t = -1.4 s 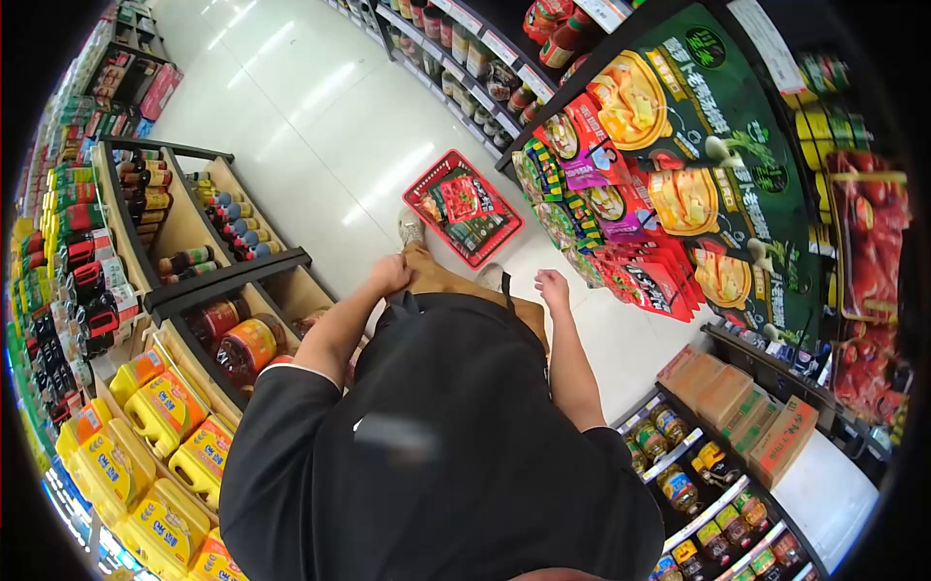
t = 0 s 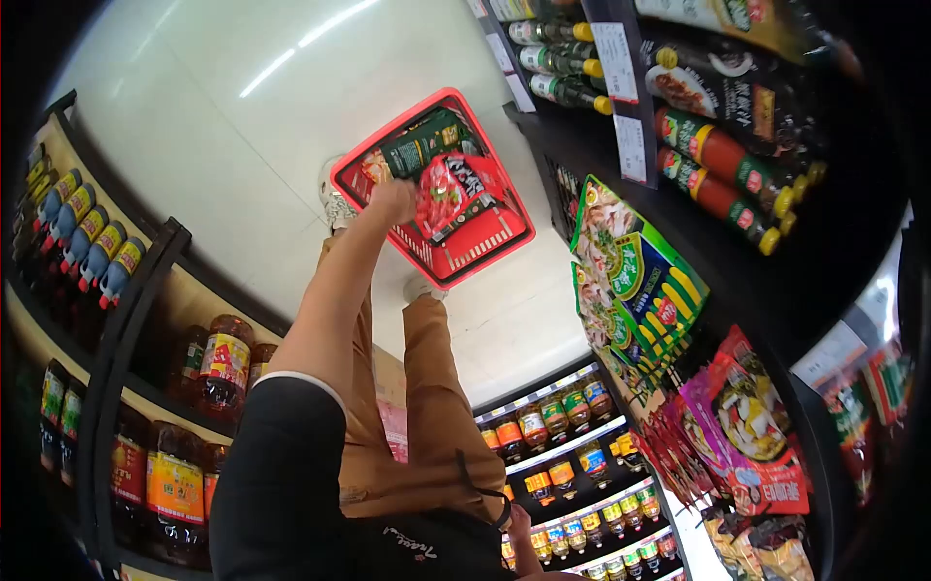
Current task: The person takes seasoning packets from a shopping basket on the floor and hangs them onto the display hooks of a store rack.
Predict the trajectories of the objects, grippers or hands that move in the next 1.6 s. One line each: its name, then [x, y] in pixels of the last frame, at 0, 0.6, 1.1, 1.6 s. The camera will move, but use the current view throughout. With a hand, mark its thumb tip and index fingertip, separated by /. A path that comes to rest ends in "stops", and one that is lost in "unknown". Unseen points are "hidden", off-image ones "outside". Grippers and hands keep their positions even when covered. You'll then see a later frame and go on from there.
red seasoning packet: [457, 193] [206, 282] [339, 545] outside
left hand: [411, 201]/[406, 199] [228, 307]/[228, 298] [370, 493]/[359, 464] outside
right hand: [504, 512]/[503, 505] [533, 450]/[527, 445] [545, 452]/[541, 436] [626, 569]/[640, 544]

